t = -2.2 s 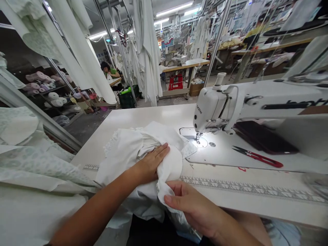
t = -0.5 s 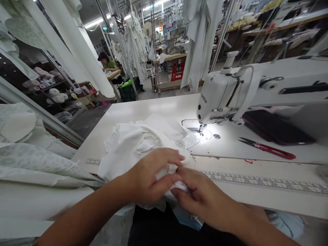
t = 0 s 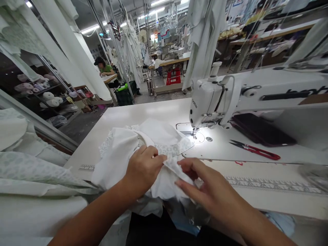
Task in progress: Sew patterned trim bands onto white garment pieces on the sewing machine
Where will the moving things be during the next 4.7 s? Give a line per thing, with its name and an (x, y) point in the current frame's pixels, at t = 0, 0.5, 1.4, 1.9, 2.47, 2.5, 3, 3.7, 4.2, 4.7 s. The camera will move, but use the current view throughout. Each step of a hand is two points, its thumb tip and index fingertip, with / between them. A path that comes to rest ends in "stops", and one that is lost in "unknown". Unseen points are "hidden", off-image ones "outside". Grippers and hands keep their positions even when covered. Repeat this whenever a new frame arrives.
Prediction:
white garment with patterned trim: (146, 154) (140, 159) (144, 151) (141, 140) (154, 134) (153, 134) (153, 135) (157, 132) (157, 132) (155, 132)
left hand: (164, 159)/(169, 160) (158, 170)/(151, 156) (129, 151)/(141, 138) (187, 137)/(190, 133) (195, 147)/(197, 147) (195, 148)/(197, 148) (191, 145)/(194, 145) (195, 143)/(195, 143) (200, 145)/(200, 145) (203, 146)/(194, 139)
right hand: (180, 179)/(178, 167) (169, 155)/(158, 154) (197, 178)/(184, 168) (204, 158)/(196, 147) (206, 153)/(197, 145) (205, 153)/(196, 144) (204, 151)/(197, 143) (205, 150)/(197, 140) (210, 148)/(200, 148) (207, 138)/(205, 143)

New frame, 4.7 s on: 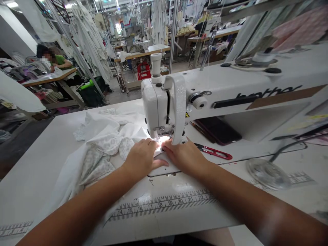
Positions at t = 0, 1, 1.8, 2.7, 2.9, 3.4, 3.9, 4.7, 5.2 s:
white garment with patterned trim: (107, 150) (108, 148) (108, 144) (110, 142) (110, 142) (106, 151) (111, 154) (111, 154) (108, 154)
left hand: (165, 157)/(156, 150) (156, 154)/(160, 153) (154, 148)/(157, 147) (154, 147)/(155, 147) (154, 147)/(155, 147) (134, 170)/(140, 174) (156, 153)/(152, 158) (154, 155)/(157, 157) (155, 153)/(157, 154)
right hand: (167, 146)/(167, 152) (174, 149)/(170, 154) (170, 148)/(165, 145) (167, 148)/(167, 149) (168, 146)/(168, 149) (173, 156)/(165, 157) (167, 158)/(158, 155) (169, 157)/(163, 159) (172, 159)/(160, 156)

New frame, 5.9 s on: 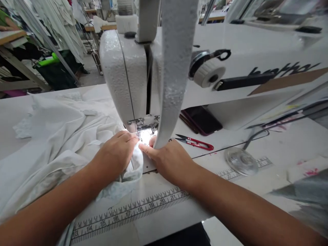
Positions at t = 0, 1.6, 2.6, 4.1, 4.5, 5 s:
white garment with patterned trim: (77, 150) (76, 214) outside (60, 209) (60, 210) (69, 190)
left hand: (134, 144)/(139, 140) (81, 187)/(86, 177) outside (139, 163)/(142, 159) (137, 161)/(141, 152) (134, 151)/(136, 148)
right hand: (153, 152)/(144, 152) outside unknown

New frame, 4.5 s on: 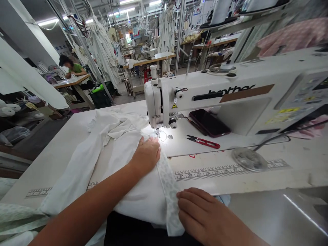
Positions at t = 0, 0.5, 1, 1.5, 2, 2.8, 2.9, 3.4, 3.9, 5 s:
white garment with patterned trim: (118, 161) (121, 154) (119, 151) (117, 155) (119, 147) (125, 142) (124, 143) (117, 151) (118, 168) (121, 169)
left hand: (158, 149)/(160, 144) (155, 143)/(157, 142) (164, 163)/(164, 151) (165, 190)/(171, 175) (159, 168)/(164, 161) (154, 139)/(155, 136) (154, 138)/(155, 136) (156, 190)/(162, 183) outside (140, 156)/(142, 150)
right hand: (184, 216)/(175, 218) (180, 202)/(171, 202) (177, 204)/(165, 195) (185, 212)/(167, 196) (174, 182)/(164, 173) (164, 146)/(161, 147) (164, 145)/(160, 147) (177, 213)/(178, 218) outside unknown

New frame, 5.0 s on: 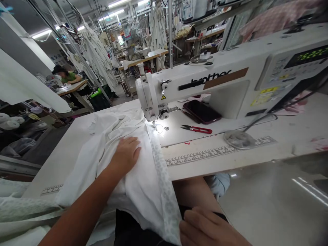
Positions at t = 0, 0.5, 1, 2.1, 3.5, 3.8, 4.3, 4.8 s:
white garment with patterned trim: (123, 161) (123, 160) (124, 149) (121, 145) (118, 122) stops
left hand: (139, 148)/(141, 143) (154, 143)/(156, 138) (152, 134)/(153, 129) (166, 172)/(167, 177) (151, 129)/(152, 132) stops

